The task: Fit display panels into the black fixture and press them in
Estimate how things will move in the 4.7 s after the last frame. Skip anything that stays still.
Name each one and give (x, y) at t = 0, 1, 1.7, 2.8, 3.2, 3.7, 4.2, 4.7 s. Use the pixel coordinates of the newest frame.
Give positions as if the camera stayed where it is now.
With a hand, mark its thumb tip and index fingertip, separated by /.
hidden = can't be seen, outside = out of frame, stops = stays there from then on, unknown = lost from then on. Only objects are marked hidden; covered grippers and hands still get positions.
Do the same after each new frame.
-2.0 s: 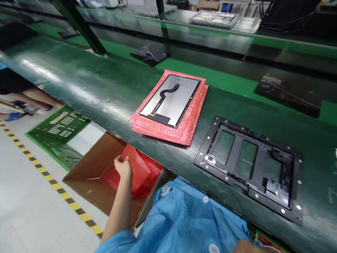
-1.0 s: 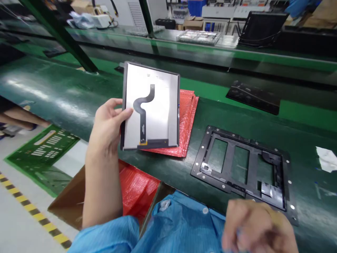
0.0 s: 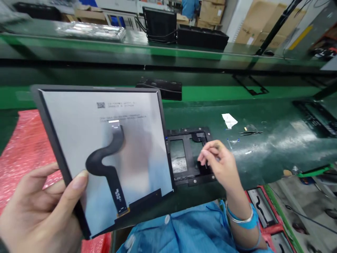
display panel with flex cable: hidden (166, 162) (152, 153) (215, 144) (212, 154) (214, 155) (213, 153) (200, 158)
right hand: (201, 152)/(202, 154) (200, 153)/(199, 155) (239, 141)/(241, 144) (215, 142)/(215, 137) (209, 145)/(209, 140) (213, 145)/(212, 137) (205, 144)/(206, 141) (206, 135)/(221, 149)

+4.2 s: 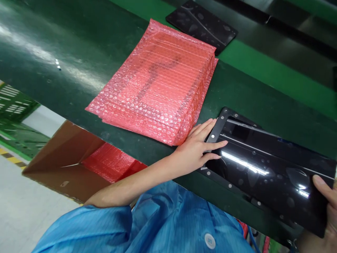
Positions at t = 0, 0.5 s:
display panel with flex cable: (274, 172) (253, 164)
right hand: (309, 172)/(308, 168) (308, 158)/(308, 186)

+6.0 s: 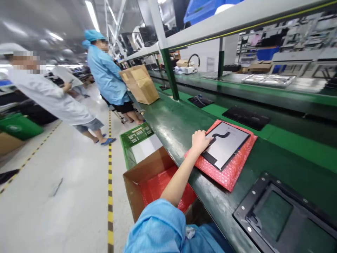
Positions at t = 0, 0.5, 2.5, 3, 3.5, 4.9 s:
display panel with flex cable: (230, 152) (243, 168) hidden outside outside outside

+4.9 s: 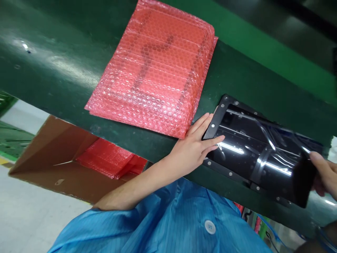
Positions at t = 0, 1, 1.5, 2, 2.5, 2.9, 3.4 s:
display panel with flex cable: (264, 155) (243, 143) (250, 144) (275, 150) (286, 136) (320, 129) (308, 130)
left hand: (214, 147)/(225, 140) (281, 198)/(279, 181) (275, 139)/(285, 126) (277, 104)/(279, 94) (241, 75)/(242, 87) (272, 111)/(255, 121) (272, 141)/(259, 131)
right hand: (303, 153)/(320, 184) (280, 134)/(300, 149) (308, 138)/(306, 145) outside/(316, 149) outside/(318, 159) outside/(336, 167) outside/(335, 163)

